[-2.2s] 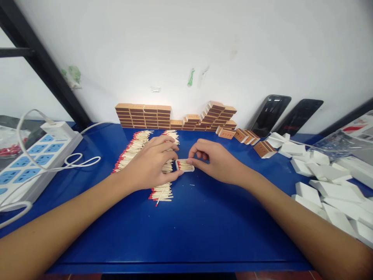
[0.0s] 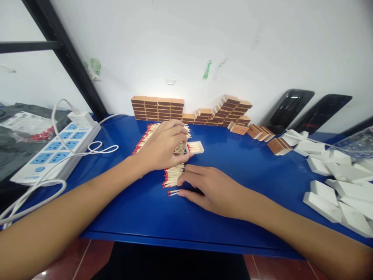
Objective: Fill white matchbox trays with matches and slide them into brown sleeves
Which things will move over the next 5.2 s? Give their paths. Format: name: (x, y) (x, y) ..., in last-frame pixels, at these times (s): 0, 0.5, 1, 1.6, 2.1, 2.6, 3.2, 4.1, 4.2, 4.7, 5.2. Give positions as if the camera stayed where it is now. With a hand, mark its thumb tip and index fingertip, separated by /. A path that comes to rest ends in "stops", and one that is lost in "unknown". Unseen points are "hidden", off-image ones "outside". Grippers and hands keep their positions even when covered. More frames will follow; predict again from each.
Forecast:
small bunch of matches: (174, 193) (174, 193) (177, 189) (198, 149) (198, 150) hidden hidden hidden hidden hidden hidden
right hand: (181, 193)/(180, 189) (180, 191)/(181, 193) (181, 187)/(184, 187) (205, 149)/(205, 149) (204, 151)/(203, 150) (201, 152)/(199, 151) (178, 188)/(178, 190) (181, 187)/(182, 187) (181, 188)/(183, 186) (182, 187)/(185, 186) (180, 187)/(182, 183)

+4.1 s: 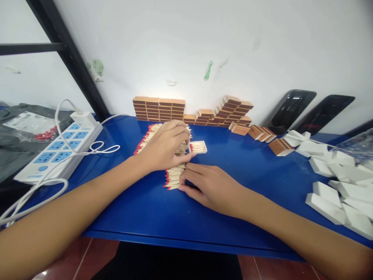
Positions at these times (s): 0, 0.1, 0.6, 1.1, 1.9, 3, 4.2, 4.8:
small bunch of matches: hidden hidden (174, 188) (174, 188) (182, 187) (200, 150) hidden hidden
small bunch of matches: hidden hidden hidden hidden hidden hidden (171, 186) (189, 161)
right hand: (181, 187)/(183, 187) (181, 188)/(184, 186) (182, 187)/(185, 186) (181, 187)/(183, 183) (188, 182)/(193, 185) (207, 150)/(209, 149) (179, 187)/(178, 186) (197, 161)/(198, 161)

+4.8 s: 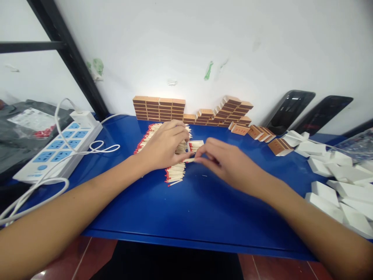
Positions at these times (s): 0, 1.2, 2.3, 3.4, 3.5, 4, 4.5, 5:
white tray filled with matches: (196, 145) (199, 149) (196, 145) (197, 146) (196, 145) (198, 149) (200, 161) (201, 162)
small bunch of matches: (189, 160) (199, 149) hidden hidden hidden hidden hidden hidden
small bunch of matches: hidden hidden (173, 183) (177, 186) (182, 173) (197, 149) hidden hidden
left hand: (193, 154)/(191, 144) (198, 156)/(195, 146) (194, 152)/(190, 143) (194, 153)/(190, 143) (194, 154)/(190, 143) (198, 157)/(192, 146) (197, 167)/(192, 157) (196, 163)/(196, 161)
right hand: (197, 160)/(198, 161) (204, 149)/(204, 149) (181, 185)/(177, 182) (184, 182)/(184, 183) (190, 170)/(190, 172) (204, 151)/(204, 150) (203, 158)/(206, 157) (205, 156)/(207, 157)

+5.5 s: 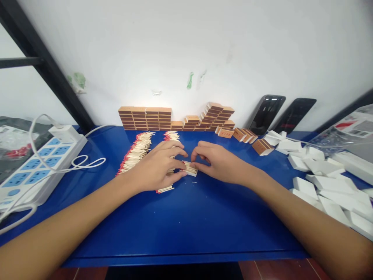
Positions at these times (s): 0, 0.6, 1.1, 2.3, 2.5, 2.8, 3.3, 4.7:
white tray filled with matches: (190, 169) (189, 168) (188, 166) (184, 157) (184, 154) (185, 156) (183, 150) (180, 140)
brown matchbox sleeve: (191, 118) (191, 118) (192, 117) (207, 153) (208, 153) (202, 153) (198, 148) (200, 141)
left hand: (185, 172)/(186, 171) (185, 175)/(183, 165) (186, 173)/(183, 165) (182, 162)/(177, 156) (182, 162)/(178, 154) (185, 163)/(179, 155) (181, 158)/(179, 148) (179, 145)/(176, 139)
right hand: (193, 164)/(195, 164) (193, 161)/(196, 160) (198, 127)/(199, 121) (212, 162)/(212, 148) (209, 160)/(210, 153) (204, 162)/(203, 152) (200, 156)/(200, 145) (201, 153)/(199, 137)

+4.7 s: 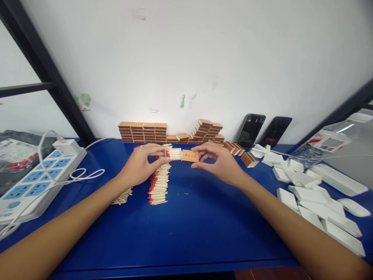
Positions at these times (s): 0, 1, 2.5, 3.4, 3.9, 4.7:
brown matchbox sleeve: (191, 156) (191, 159) (182, 167) (196, 158) stops
left hand: (172, 159)/(170, 153) (172, 164)/(172, 157) (177, 176)/(176, 163) (166, 161)/(167, 155) stops
right hand: (191, 167)/(191, 152) (193, 168)/(190, 153) (187, 178)/(184, 162) unknown

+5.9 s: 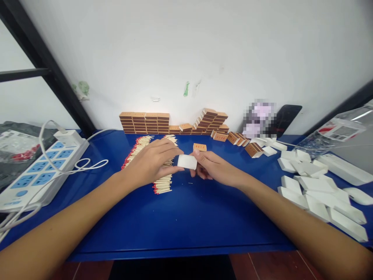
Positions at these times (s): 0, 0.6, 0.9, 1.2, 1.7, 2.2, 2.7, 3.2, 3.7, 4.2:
white matchbox tray: (187, 162) (180, 153) (179, 154) (179, 154) (179, 154) (179, 155) (179, 157) (183, 165) (179, 157) (178, 156)
small bunch of matches: hidden (162, 192) (162, 194) (163, 196) (163, 200) (163, 200) (177, 173) (184, 166) hidden hidden
left hand: (183, 169)/(185, 156) (177, 161)/(174, 149) (177, 162)/(174, 150) (177, 162)/(174, 150) (177, 162)/(173, 151) (177, 163)/(174, 152) (176, 164)/(173, 154) (182, 172)/(178, 162) (177, 164)/(173, 154) (175, 163)/(173, 153)
right hand: (193, 150)/(193, 171) (169, 194)/(170, 193) (168, 193)/(170, 194) (169, 196)/(171, 194) (170, 196)/(170, 197) (170, 198)/(170, 200) (183, 172)/(185, 173) (188, 166)/(189, 166) (171, 191)/(170, 188) (166, 195)/(168, 194)

